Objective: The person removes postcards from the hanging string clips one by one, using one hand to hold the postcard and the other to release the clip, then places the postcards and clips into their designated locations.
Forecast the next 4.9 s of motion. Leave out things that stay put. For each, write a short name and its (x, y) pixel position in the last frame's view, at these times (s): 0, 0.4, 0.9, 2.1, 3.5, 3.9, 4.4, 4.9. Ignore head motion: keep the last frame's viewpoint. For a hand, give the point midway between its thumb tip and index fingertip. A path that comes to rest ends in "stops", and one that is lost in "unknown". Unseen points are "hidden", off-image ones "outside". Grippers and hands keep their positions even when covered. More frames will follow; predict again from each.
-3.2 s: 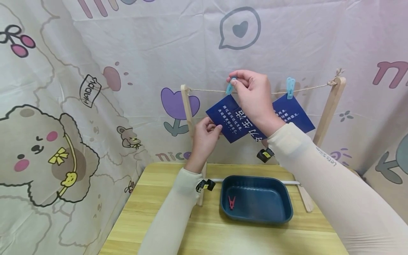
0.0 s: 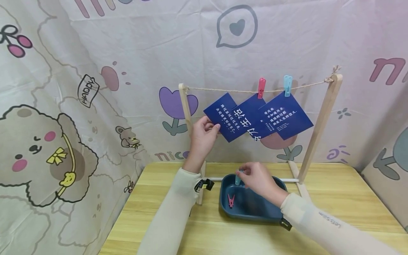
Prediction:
dark blue postcard with small white text: (226, 117) (227, 118) (227, 119) (227, 121) (227, 127) (226, 133) (222, 146) (209, 161)
light blue clothespin: (238, 178) (239, 194) (240, 200) (241, 204) stops
left hand: (215, 122) (216, 122) (215, 123) (214, 125) (214, 131) (213, 137) (208, 150) (195, 165)
right hand: (233, 174) (235, 192) (234, 196) (234, 200) (237, 188) (240, 189) (242, 189) (244, 187)

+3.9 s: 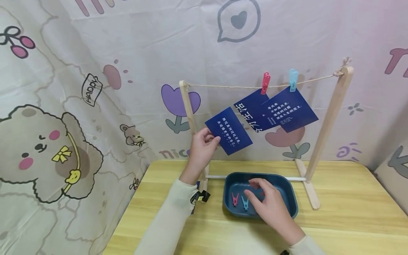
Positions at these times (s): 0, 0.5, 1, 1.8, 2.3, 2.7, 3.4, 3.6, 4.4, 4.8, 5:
dark blue postcard with small white text: (229, 131) (224, 144) (211, 160) (190, 182) (185, 189) (183, 190) (184, 190) (184, 190) (187, 192) stops
left hand: (215, 135) (210, 148) (198, 163) (176, 184) (167, 192) (168, 192) (170, 188) (171, 189) stops

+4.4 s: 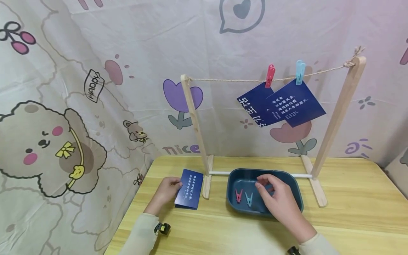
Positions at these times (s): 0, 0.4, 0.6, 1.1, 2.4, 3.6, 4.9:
left hand: (177, 184) (177, 186) (177, 186) (176, 186) (175, 187) (214, 161) (250, 117)

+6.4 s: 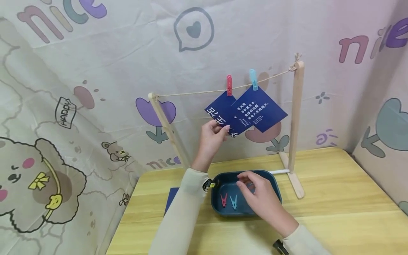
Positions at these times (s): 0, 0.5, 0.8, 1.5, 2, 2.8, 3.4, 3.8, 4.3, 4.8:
right hand: (233, 182) (236, 173) (236, 154) (223, 100) (218, 78) (221, 75) (222, 76) (221, 76) stops

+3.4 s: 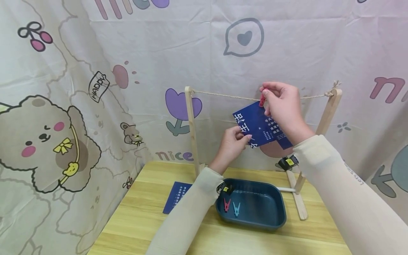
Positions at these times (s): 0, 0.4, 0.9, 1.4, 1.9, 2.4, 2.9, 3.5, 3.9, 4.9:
dark blue postcard with large white characters: (257, 125) (257, 125) (256, 126) (253, 127) (252, 128) (249, 129) (249, 130) (248, 131) (245, 132) (240, 135)
red clothespin: (263, 98) (262, 98) (262, 97) (261, 95) (261, 92) (260, 97) (259, 108) (259, 124) (259, 133) (257, 159)
left hand: (248, 133) (248, 134) (247, 134) (246, 136) (244, 137) (242, 137) (241, 138) (241, 140) (239, 141) (232, 144)
right hand: (260, 85) (260, 85) (261, 84) (260, 83) (261, 79) (259, 85) (261, 96) (260, 114) (259, 124) (256, 153)

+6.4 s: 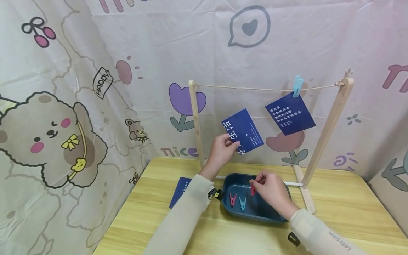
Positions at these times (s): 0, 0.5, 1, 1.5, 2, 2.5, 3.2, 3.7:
red clothespin: (252, 189) (252, 197) (253, 202) stops
right hand: (249, 185) (249, 193) (249, 200) stops

